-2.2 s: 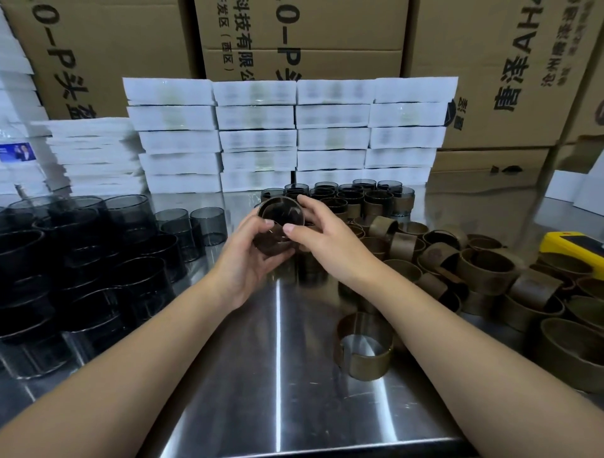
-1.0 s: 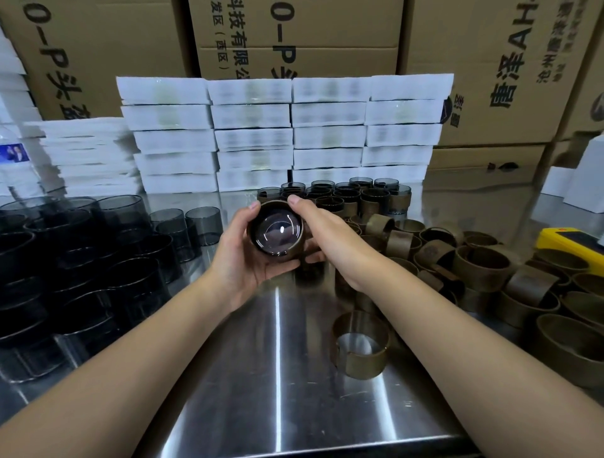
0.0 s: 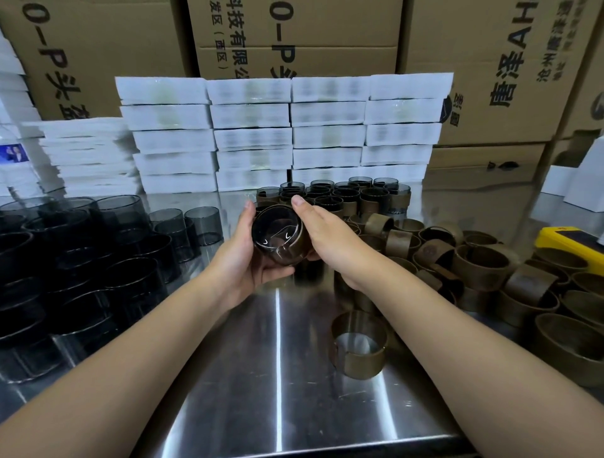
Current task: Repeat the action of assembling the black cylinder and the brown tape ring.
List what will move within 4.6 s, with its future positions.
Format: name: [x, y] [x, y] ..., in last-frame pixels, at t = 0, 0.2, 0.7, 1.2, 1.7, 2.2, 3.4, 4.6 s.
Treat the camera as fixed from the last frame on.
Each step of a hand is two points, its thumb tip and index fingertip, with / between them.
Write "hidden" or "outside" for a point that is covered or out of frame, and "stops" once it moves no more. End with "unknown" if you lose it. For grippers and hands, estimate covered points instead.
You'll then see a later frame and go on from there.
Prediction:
smoky black glass cylinder: [278, 231] [279, 230] [277, 229] [275, 230] [258, 231] [270, 250] [286, 244] [282, 228]
brown tape ring: [282, 234] [282, 234] [281, 234] [279, 234] [261, 234] [272, 254] [287, 250] [282, 234]
left hand: [253, 198]/[291, 218] [255, 198]/[292, 215] [260, 199]/[289, 216] [258, 200]/[284, 216] [276, 234]/[260, 206] [281, 258]/[284, 229] [284, 261]/[280, 258] [230, 247]/[198, 227]
right hand: [290, 193]/[285, 225] [291, 193]/[281, 230] [289, 195]/[276, 223] [287, 194]/[282, 226] [332, 176]/[315, 193] [333, 177]/[315, 194] [324, 233]/[306, 235] [315, 229]/[304, 240]

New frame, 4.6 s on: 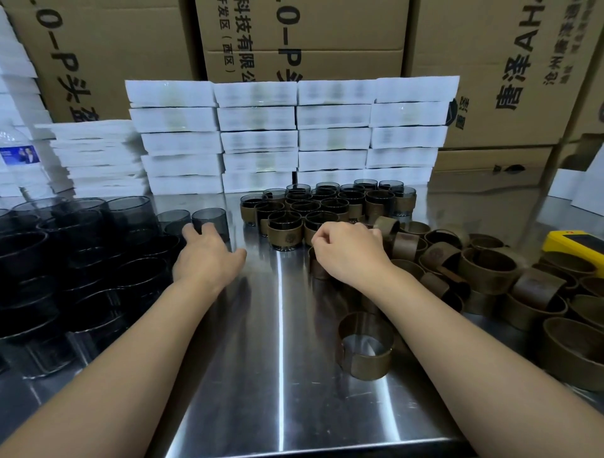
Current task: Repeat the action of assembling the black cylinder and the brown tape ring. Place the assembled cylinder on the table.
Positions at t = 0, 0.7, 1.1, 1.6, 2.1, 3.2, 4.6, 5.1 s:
smoky black glass cylinder: hidden [267, 220] [266, 223] [257, 232] [260, 235] [280, 242] [279, 233] [282, 229]
brown tape ring: [319, 263] [319, 262] [307, 272] [303, 267] [314, 248] [290, 228] [290, 225] [286, 222]
left hand: [237, 248]/[206, 228] [278, 243]/[256, 187] [267, 207]/[264, 216] [249, 208]/[265, 220] [253, 210]/[268, 218] [273, 204]/[303, 224] [278, 224]/[280, 207] [272, 213]/[291, 213]
right hand: [322, 231]/[310, 242] [326, 248]/[309, 244] [319, 256]/[289, 261] [282, 269]/[298, 272] [300, 241]/[305, 249] [277, 239]/[301, 236] [305, 221]/[309, 210] [303, 190]/[294, 220]

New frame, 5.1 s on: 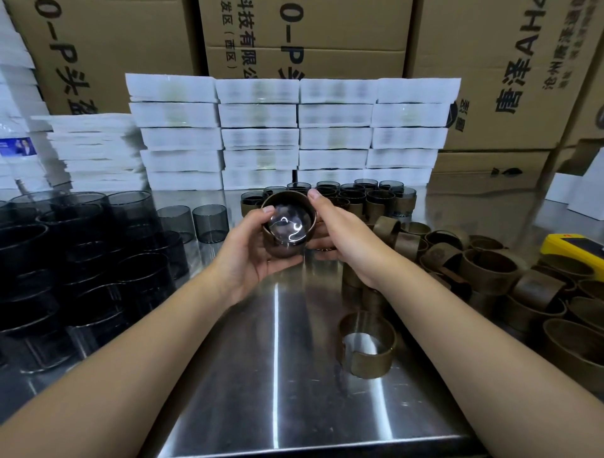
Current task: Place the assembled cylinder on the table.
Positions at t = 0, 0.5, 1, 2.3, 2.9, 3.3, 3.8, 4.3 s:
smoky black glass cylinder: [287, 227] [292, 226] [296, 223] [296, 245] [310, 256] [302, 253] [305, 237] [303, 236]
brown tape ring: [289, 220] [292, 223] [296, 226] [299, 247] [311, 260] [299, 257] [300, 247] [296, 244]
smoky black glass cylinder: [210, 223] [210, 223] [210, 223] [210, 223] [210, 223] [210, 223] [210, 223] [236, 222]
left hand: [276, 210]/[294, 211] [271, 200]/[302, 211] [269, 203]/[308, 213] [308, 269]/[302, 217] [305, 276]/[322, 231] [255, 253]/[249, 207] [242, 242]/[227, 199] [235, 244]/[230, 213]
right hand: [307, 188]/[297, 218] [314, 191]/[301, 220] [317, 192]/[299, 222] [358, 186]/[342, 189] [346, 193]/[333, 194] [291, 231]/[299, 255] [293, 243]/[292, 254] [289, 250]/[292, 240]

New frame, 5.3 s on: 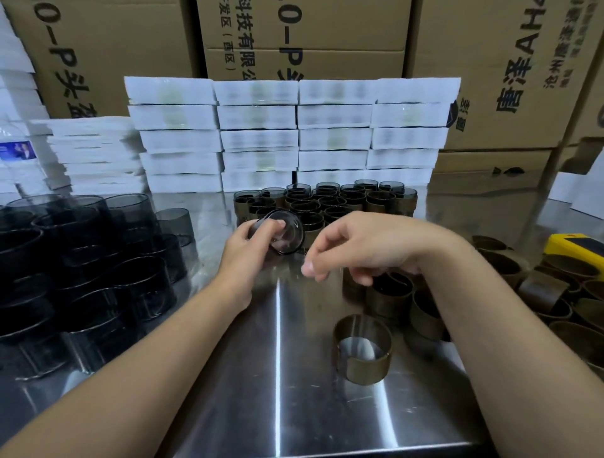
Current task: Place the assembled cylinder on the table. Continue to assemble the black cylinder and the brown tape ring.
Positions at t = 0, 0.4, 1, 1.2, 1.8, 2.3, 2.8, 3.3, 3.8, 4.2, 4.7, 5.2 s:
smoky black glass cylinder: [278, 232] [272, 233] [258, 233] [262, 233] [275, 237] [281, 236] [288, 239] [287, 243] [286, 245] [285, 244] [282, 238] [286, 243]
brown tape ring: [362, 348] [304, 282] [272, 281] [270, 284] [292, 218] [283, 220] [295, 234] [295, 241] [295, 242] [291, 242] [282, 230] [286, 243]
left hand: [280, 223]/[280, 224] [268, 215]/[276, 218] [253, 212]/[265, 220] [255, 211]/[268, 218] [254, 201]/[288, 218] [288, 224]/[288, 224] [289, 248]/[288, 220] [294, 248]/[291, 222] [294, 249]/[291, 221] [290, 250]/[294, 221] [280, 218]/[296, 224] [266, 204]/[297, 226]
right hand: [300, 268]/[309, 269] [294, 270]/[300, 265] [276, 272]/[272, 247] [265, 280]/[252, 255] [302, 208]/[296, 216] [291, 214]/[297, 206] [310, 225]/[296, 215] [312, 229]/[300, 222] [311, 233]/[300, 228] [309, 232]/[298, 225] [300, 203]/[295, 227] [298, 202]/[301, 242]

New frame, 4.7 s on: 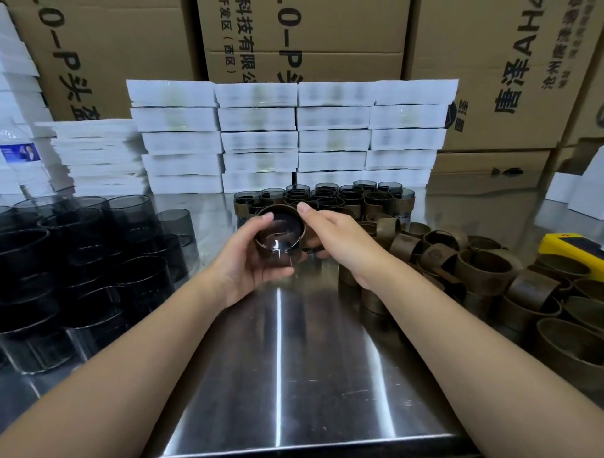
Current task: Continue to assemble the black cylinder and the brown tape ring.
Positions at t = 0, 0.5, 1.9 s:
brown tape ring: [280, 229] [285, 242] [287, 245]
left hand: [278, 218]/[294, 224] [265, 205]/[295, 226] [273, 213]/[291, 229]
right hand: [298, 204]/[293, 227] [295, 202]/[299, 242] [299, 210]/[300, 237]

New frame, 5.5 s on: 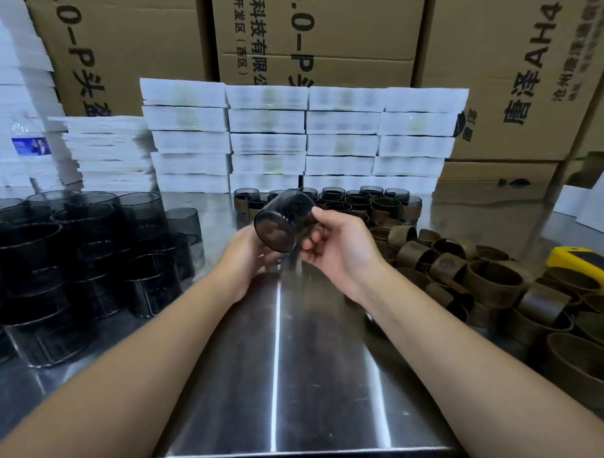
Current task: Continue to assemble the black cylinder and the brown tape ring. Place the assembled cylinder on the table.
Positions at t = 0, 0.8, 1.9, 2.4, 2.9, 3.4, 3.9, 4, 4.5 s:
smoky black glass cylinder: [284, 220] [267, 222] [267, 229] [269, 224] [274, 230] [280, 237] stops
brown tape ring: hidden hidden [355, 228] [336, 203] [316, 215] [301, 217] [293, 225] stops
left hand: [279, 217]/[286, 221] [251, 199]/[286, 222] [263, 212]/[282, 218] [268, 209]/[284, 216] [265, 203]/[283, 215] [259, 202]/[293, 219] [287, 222]/[298, 217] [287, 224]/[299, 218] [281, 227]/[285, 216]
right hand: [310, 213]/[310, 221] [366, 249]/[396, 229] [353, 194]/[356, 210] [343, 178]/[332, 200] [330, 182]/[326, 208] [312, 213]/[322, 210] [305, 219]/[298, 206] [302, 222]/[297, 205] [299, 224]/[304, 207]

